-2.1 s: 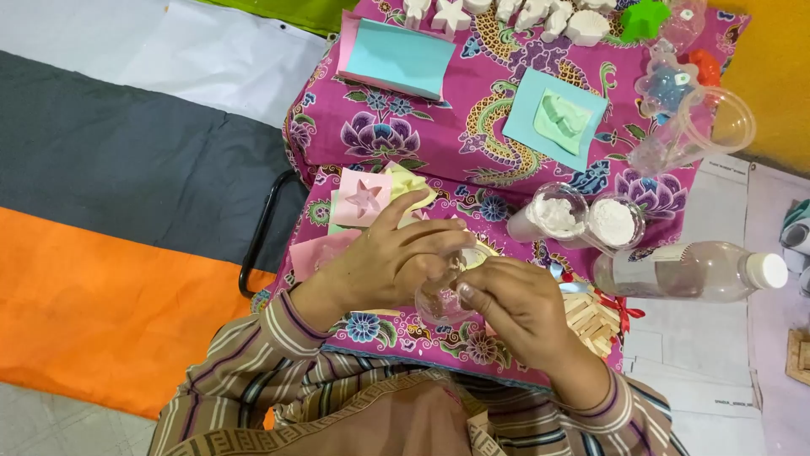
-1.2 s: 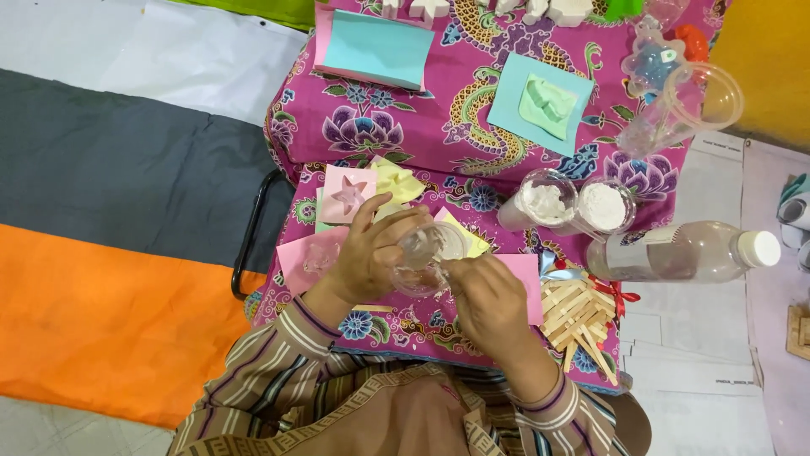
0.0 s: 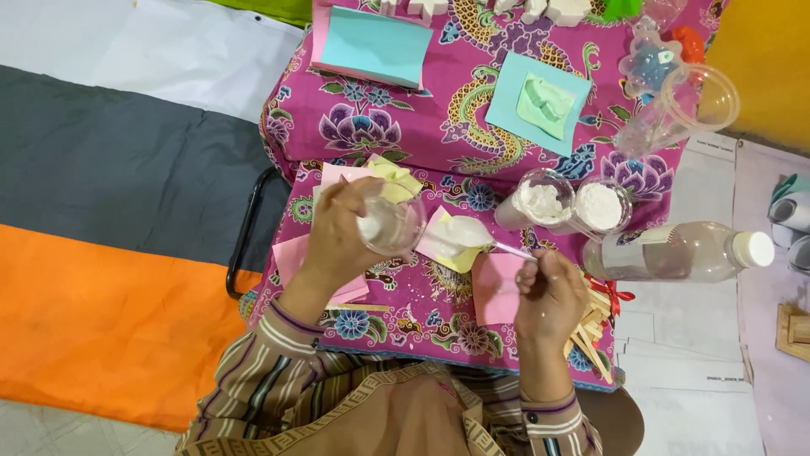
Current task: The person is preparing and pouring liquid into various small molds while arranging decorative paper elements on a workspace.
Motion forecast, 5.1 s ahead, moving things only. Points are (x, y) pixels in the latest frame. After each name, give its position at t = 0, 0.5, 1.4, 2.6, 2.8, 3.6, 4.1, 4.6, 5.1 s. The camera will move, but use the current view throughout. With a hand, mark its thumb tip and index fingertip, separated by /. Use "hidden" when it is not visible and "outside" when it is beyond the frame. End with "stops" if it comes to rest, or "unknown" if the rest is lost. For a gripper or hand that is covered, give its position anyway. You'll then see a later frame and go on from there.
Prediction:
clear plastic cup of plaster mix: (390, 223) (346, 222) stops
clear plastic spoon: (491, 243) (472, 257) (473, 255) (465, 263) (464, 264) (476, 262) (481, 254) (489, 266) (486, 264)
left hand: (412, 249)/(365, 220) (380, 247)/(323, 223) stops
right hand: (552, 256)/(541, 253) (490, 273)/(483, 271) (492, 269)/(487, 267) (487, 281)/(480, 279) (485, 282)/(477, 281) (504, 283)/(496, 281) (515, 263)/(509, 259) (524, 277)/(514, 275) (510, 281)/(500, 281)

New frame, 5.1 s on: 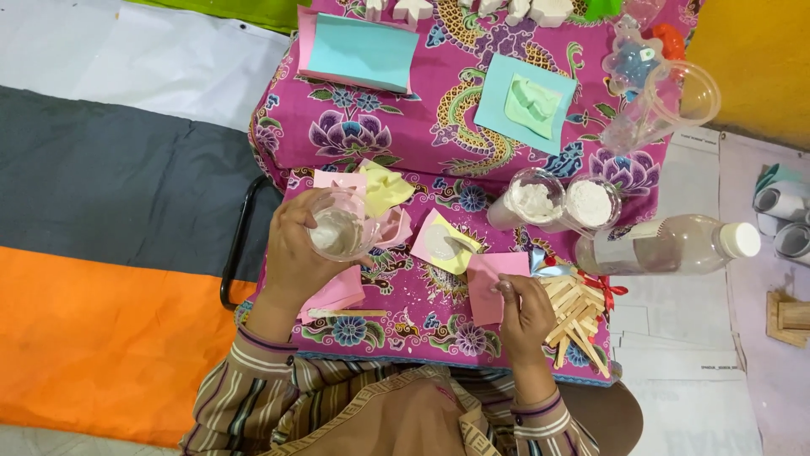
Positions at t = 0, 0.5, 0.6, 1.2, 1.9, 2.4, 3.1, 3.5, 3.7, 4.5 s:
clear plastic spoon: (481, 263) (476, 263) (477, 263) (480, 261) (472, 263) (463, 268) (458, 260) (459, 247) (472, 253) (479, 256)
right hand: (505, 280)/(495, 280) (501, 285)/(492, 284) (504, 282)/(493, 281) (506, 277)/(497, 277) (496, 280)/(488, 280) (486, 288)/(477, 285) (485, 276)/(477, 274) (488, 257)/(481, 253) (502, 261)/(494, 259) (507, 271)/(500, 267)

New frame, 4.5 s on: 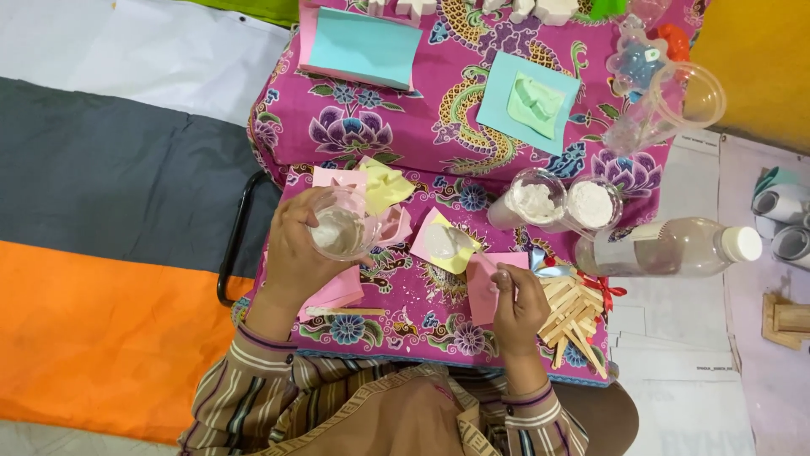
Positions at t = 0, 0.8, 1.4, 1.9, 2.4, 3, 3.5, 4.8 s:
clear plastic cup of plaster mix: (339, 228) (338, 226) (338, 225) (340, 227) (341, 228) (384, 261) (429, 170) (472, 186)
clear plastic spoon: (480, 256) (474, 262) (476, 267) (470, 254) (474, 254) (401, 278) (447, 181) hidden
yellow and pink mold: (445, 242) (445, 242) (445, 242) (445, 242) (445, 242) (445, 242) (446, 246) (448, 264)
left hand: (375, 251)/(318, 228) (372, 252)/(314, 226) (373, 251)/(316, 224) (375, 253)/(319, 225) (377, 254)/(320, 227) (412, 292)/(358, 249) (457, 215)/(398, 137) (488, 220)/(467, 159)
right hand: (507, 270)/(500, 267) (496, 280)/(490, 280) (497, 288)/(489, 284) (493, 266)/(485, 264) (501, 271)/(493, 268) (502, 326)/(465, 272) (468, 270)/(480, 249) (475, 284)/(488, 266)

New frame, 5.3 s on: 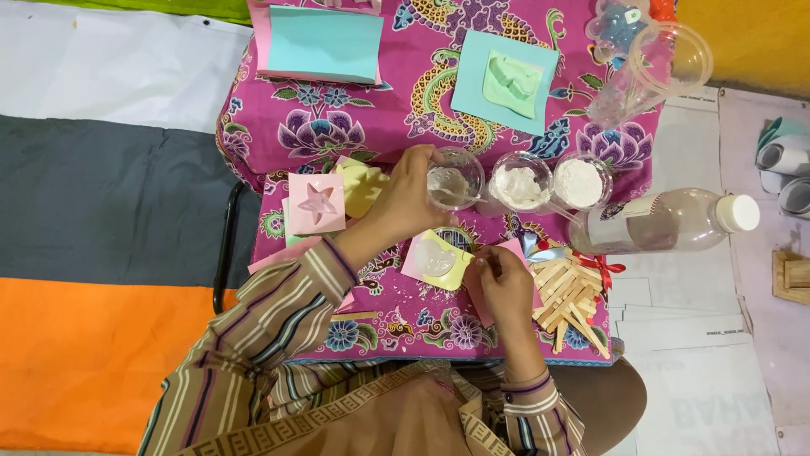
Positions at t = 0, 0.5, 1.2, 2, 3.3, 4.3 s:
left hand: (457, 226)/(440, 163) (410, 298)/(402, 282) (405, 271)/(405, 265) (402, 262)/(400, 254) (417, 270)/(407, 246) (415, 272)/(404, 251)
right hand: (479, 262)/(483, 249) (477, 258)/(468, 243) (469, 258)/(462, 251) (466, 270)/(463, 257) (464, 263)/(469, 248) (470, 257)/(476, 252)

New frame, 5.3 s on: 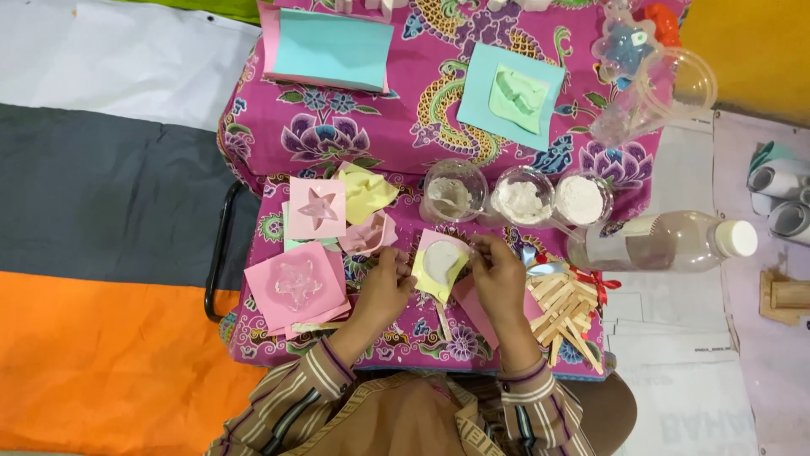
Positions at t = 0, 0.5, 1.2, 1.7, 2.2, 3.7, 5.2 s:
right hand: (476, 254)/(473, 238) (477, 256)/(481, 242) (477, 258)/(480, 242) (473, 262)/(473, 249) (472, 262)/(474, 251) (477, 273)/(478, 256) (475, 278)/(479, 259)

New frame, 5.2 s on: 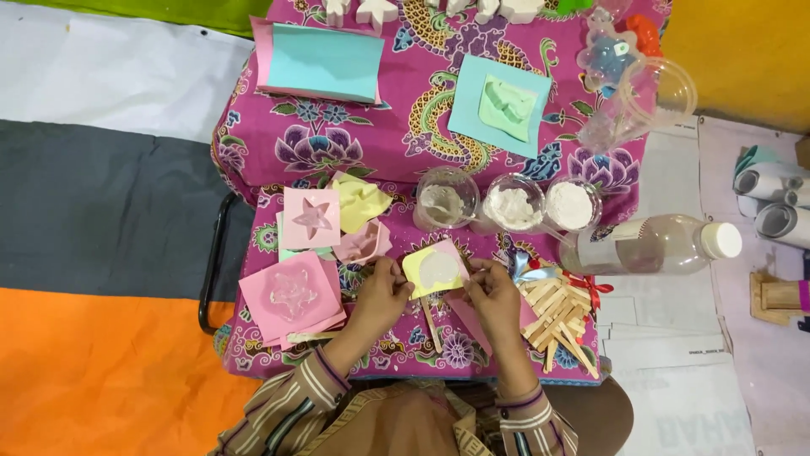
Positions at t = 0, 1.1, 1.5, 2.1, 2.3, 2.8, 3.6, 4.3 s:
left hand: (413, 287)/(401, 277) (410, 280)/(398, 271) (411, 284)/(410, 273) (416, 284)/(412, 270) (413, 282)/(410, 269) (414, 282)/(400, 257) (413, 286)/(401, 270) (419, 286)/(408, 268)
right hand: (470, 284)/(474, 265) (469, 282)/(482, 252) (471, 269)/(473, 253) (469, 272)/(477, 248) (470, 280)/(482, 254) (463, 299)/(475, 271) (463, 278)/(468, 262) (496, 294)/(488, 284)

